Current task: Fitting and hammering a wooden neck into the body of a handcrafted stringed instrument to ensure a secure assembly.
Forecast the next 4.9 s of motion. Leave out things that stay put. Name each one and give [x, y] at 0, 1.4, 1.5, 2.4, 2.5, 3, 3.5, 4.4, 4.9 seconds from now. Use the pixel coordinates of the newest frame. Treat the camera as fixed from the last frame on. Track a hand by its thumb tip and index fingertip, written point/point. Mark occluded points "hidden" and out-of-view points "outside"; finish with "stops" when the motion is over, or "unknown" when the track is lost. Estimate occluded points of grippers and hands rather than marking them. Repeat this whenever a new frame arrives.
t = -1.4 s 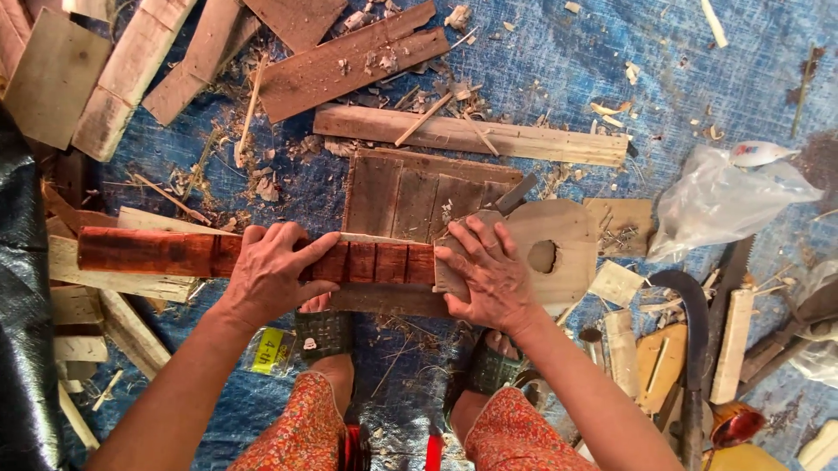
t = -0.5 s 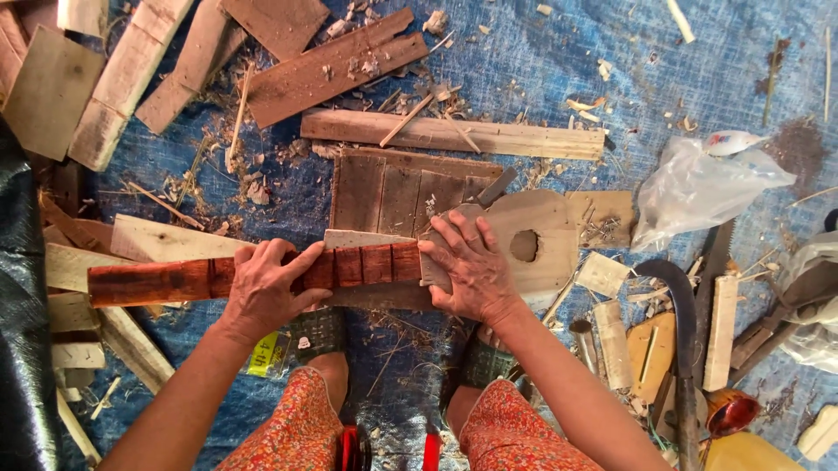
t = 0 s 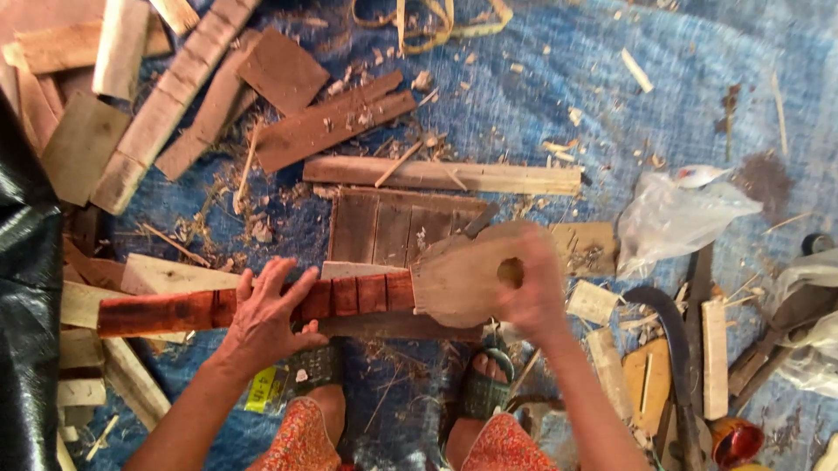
wooden stringed instrument with red neck: [360, 294] [350, 303] [351, 302] [338, 331] [338, 325] [346, 308] [348, 297] [345, 262] [345, 261]
small flat metal blade: [479, 220] [479, 273] [462, 283] [456, 331] [454, 336] [444, 320] [443, 307] hidden hidden
left hand: [328, 334]/[313, 265] [399, 358]/[405, 373] [405, 352]/[411, 367] [403, 370]/[408, 357] [405, 367]/[408, 358] [406, 364]/[381, 376] [404, 356]/[393, 362] [405, 324]/[382, 345] [403, 258]/[400, 259]
right hand: [489, 290]/[503, 242] [490, 272]/[480, 263] [478, 282]/[463, 271] [479, 327]/[477, 323] [478, 334]/[476, 332] [470, 325]/[461, 310] [477, 312]/[462, 302] [443, 274]/[438, 244] [455, 275]/[450, 252]

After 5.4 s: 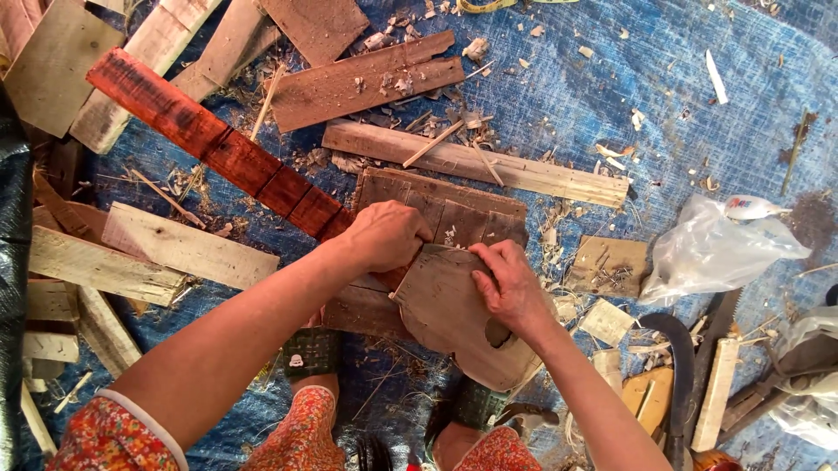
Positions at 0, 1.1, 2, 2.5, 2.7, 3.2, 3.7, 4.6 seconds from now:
wooden stringed instrument with red neck: [356, 241] [356, 239] [404, 277] [399, 283] [393, 266] [390, 255] [381, 238] [375, 298]
left hand: [417, 241]/[427, 244] [452, 199]/[455, 163] [406, 283]/[427, 257] [406, 278]/[420, 265] [396, 279]/[404, 252] [387, 277]/[405, 235] [381, 255]/[400, 225] [365, 291]/[390, 295]
right hand: [473, 273]/[470, 246] [526, 329]/[545, 286] [565, 288]/[567, 264] [475, 261]/[471, 239] [463, 235]/[456, 213] [510, 315]/[497, 305] [534, 337]/[521, 317] [531, 337]/[521, 315]

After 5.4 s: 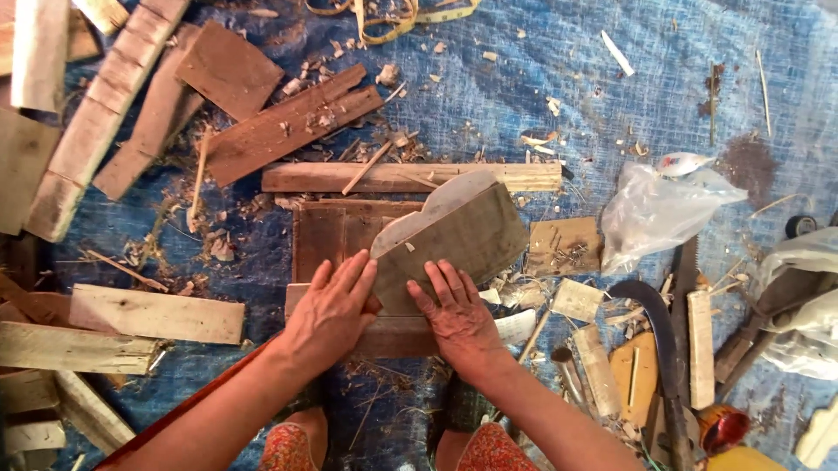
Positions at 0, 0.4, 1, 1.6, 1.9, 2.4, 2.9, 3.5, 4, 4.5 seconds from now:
wooden stringed instrument with red neck: [334, 304] [325, 305] [332, 319] [325, 326] [328, 321] [308, 278] [299, 261] [313, 256] stops
left hand: [368, 320]/[373, 262] [363, 294]/[355, 245] [364, 278]/[366, 260] [360, 282]/[365, 257] [360, 295]/[366, 250] [355, 259]/[348, 208] [319, 290]/[331, 205] [305, 277]/[301, 229] [305, 288]/[309, 246] [353, 309]/[358, 274]
right hand: [436, 314]/[407, 282] [442, 311]/[431, 271] [503, 275]/[496, 253] [423, 313]/[415, 280] [418, 324]/[414, 295] [484, 337]/[478, 306] [464, 353]/[467, 313] [579, 277]/[574, 266] [570, 265]/[569, 261] [577, 281]/[574, 259]

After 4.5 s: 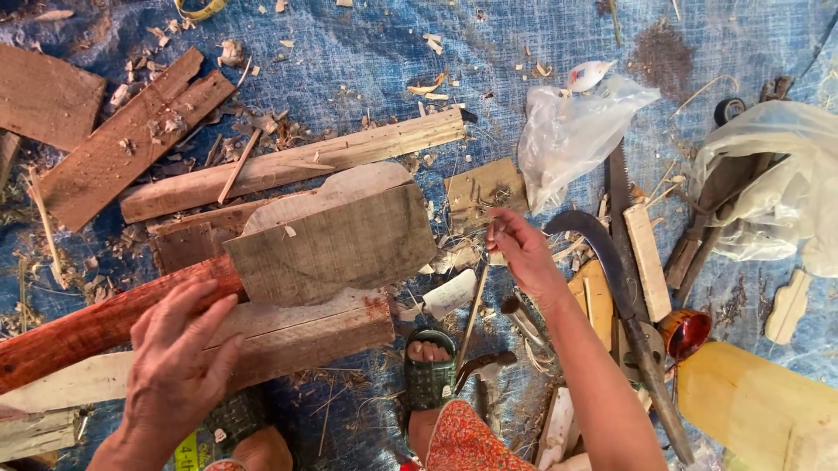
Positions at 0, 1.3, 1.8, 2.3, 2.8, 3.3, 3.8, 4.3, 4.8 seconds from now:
wooden stringed instrument with red neck: [173, 296] [173, 296] [173, 296] [173, 296] [173, 296] [173, 296] [174, 306] [188, 293] [193, 294]
claw hammer: [487, 369] [487, 369] [487, 369] [487, 369] [487, 369] [487, 369] [487, 369] [487, 369] [430, 330]
small nail: hidden hidden hidden hidden hidden [307, 339] [249, 246] [260, 238] [263, 241]
left hand: [237, 344]/[231, 305] [246, 366]/[244, 334] [231, 374]/[231, 339] [221, 379]/[221, 346] [218, 355]/[218, 323] [313, 353]/[318, 344] [252, 257]/[247, 241] [255, 242]/[258, 238] [262, 245]/[262, 241]
right hand: [494, 235]/[487, 211] [486, 193]/[478, 183] [492, 192]/[497, 191] [485, 201]/[489, 195] [473, 214]/[465, 205] [307, 344]/[300, 338] [458, 318]/[445, 309] unknown

